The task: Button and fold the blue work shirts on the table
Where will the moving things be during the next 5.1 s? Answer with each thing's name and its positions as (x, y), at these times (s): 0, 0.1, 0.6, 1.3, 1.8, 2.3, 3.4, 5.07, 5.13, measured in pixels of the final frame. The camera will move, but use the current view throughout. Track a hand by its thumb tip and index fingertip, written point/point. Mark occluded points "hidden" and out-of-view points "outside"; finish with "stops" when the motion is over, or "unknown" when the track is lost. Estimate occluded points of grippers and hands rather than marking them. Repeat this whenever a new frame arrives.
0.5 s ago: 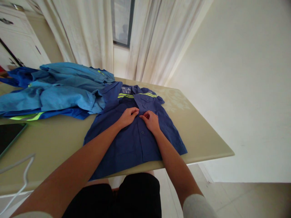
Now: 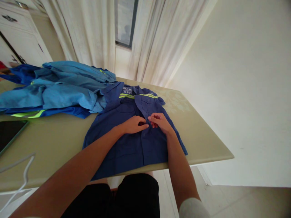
navy blue work shirt with reflective stripe: (137, 133) (138, 132) (138, 130) (140, 126) (142, 130) (137, 129) (139, 130) (136, 128) (137, 128)
left hand: (147, 124)/(143, 128) (146, 122)/(141, 126) (145, 118)/(138, 122) (145, 116)/(147, 114) (143, 132)/(145, 123) (146, 153)/(151, 141) (114, 95)/(110, 89) unknown
right hand: (147, 118)/(150, 122) (145, 126)/(148, 127) (142, 128)/(143, 129) (148, 115)/(150, 116) (153, 127)/(152, 124) (143, 116)/(149, 109) (142, 112)/(147, 106) (141, 109)/(147, 104) (141, 109)/(146, 104)

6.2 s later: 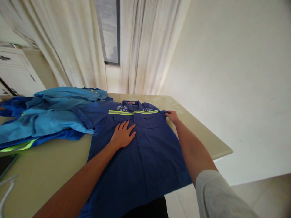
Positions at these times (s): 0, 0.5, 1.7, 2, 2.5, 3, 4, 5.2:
left hand: (135, 132)/(135, 124) (136, 132)/(135, 125) (136, 132)/(136, 123) (135, 128)/(135, 121) (131, 123)/(133, 120) (133, 127)/(134, 124) (138, 121)/(137, 120) (137, 119)/(138, 119)
right hand: (166, 113)/(166, 112) (168, 108)/(170, 105) (142, 120)/(143, 114) (137, 126)/(140, 118) (134, 128)/(137, 120) (136, 123)/(137, 121) (142, 120)/(142, 120) (141, 120)/(139, 118)

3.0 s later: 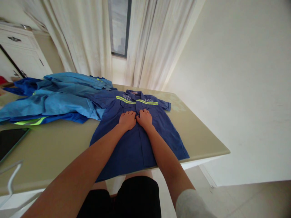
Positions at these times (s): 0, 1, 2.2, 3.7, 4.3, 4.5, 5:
left hand: (135, 118)/(135, 115) (139, 112)/(139, 112) (139, 111)/(140, 111) (138, 111)/(139, 109) stops
right hand: (138, 114)/(139, 112) (144, 112)/(144, 112) (143, 112)/(141, 110) (140, 111)/(140, 111) (141, 110)/(141, 110) stops

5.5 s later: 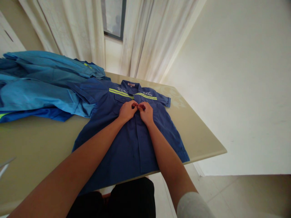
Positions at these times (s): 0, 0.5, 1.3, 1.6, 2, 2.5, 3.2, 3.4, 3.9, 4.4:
left hand: (136, 107)/(138, 105) (137, 108)/(138, 108) (133, 111)/(133, 103) (131, 109)/(131, 104) (132, 110)/(133, 111) (137, 120)/(138, 119) (136, 119)/(143, 112) (138, 120)/(141, 114) (137, 119)/(137, 118) (136, 118)/(136, 118)
right hand: (139, 107)/(138, 107) (139, 107)/(140, 107) (141, 106)/(141, 106) (133, 113)/(137, 112) (141, 118)/(140, 114) (145, 117)/(142, 111) (138, 118)/(138, 117) (142, 117)/(139, 114) (141, 118)/(141, 118) (139, 118)/(139, 118)

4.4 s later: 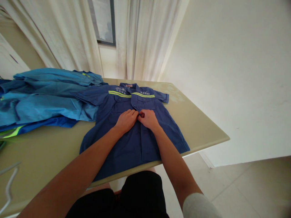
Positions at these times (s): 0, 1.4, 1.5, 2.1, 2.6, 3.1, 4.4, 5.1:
left hand: (136, 117)/(137, 117) (135, 115)/(135, 112) (135, 115)/(135, 113) (136, 117)/(138, 114) (137, 116)/(137, 116) (136, 120)/(137, 120) (142, 134)/(143, 134) (140, 136)/(144, 134)
right hand: (139, 116)/(139, 117) (138, 117)/(138, 117) (138, 117)/(137, 117) (137, 114)/(138, 114) (140, 112)/(138, 114) (144, 107)/(144, 111) (147, 134)/(143, 134) (146, 135)/(144, 134)

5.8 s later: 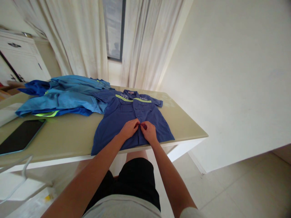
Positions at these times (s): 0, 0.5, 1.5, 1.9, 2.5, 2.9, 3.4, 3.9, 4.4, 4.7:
navy blue work shirt with reflective stripe: (135, 116) (135, 116) (135, 115) (135, 116) (135, 116) (135, 116) (134, 115) (134, 116) (136, 120) (136, 122)
left hand: (138, 126)/(140, 126) (138, 124)/(139, 125) (137, 124)/(137, 127) (139, 124)/(137, 128) (138, 125)/(138, 127) (139, 126)/(138, 128) (139, 127)/(141, 124) (141, 124)/(140, 126) (135, 122)/(135, 118) (129, 124)/(129, 117)
right hand: (142, 126)/(140, 126) (140, 126)/(140, 126) (141, 126)/(140, 126) (141, 126)/(140, 127) (141, 127)/(140, 127) (141, 126)/(141, 126) (142, 125)/(142, 127) (146, 121)/(143, 123) (141, 134)/(141, 127) (142, 130)/(145, 130)

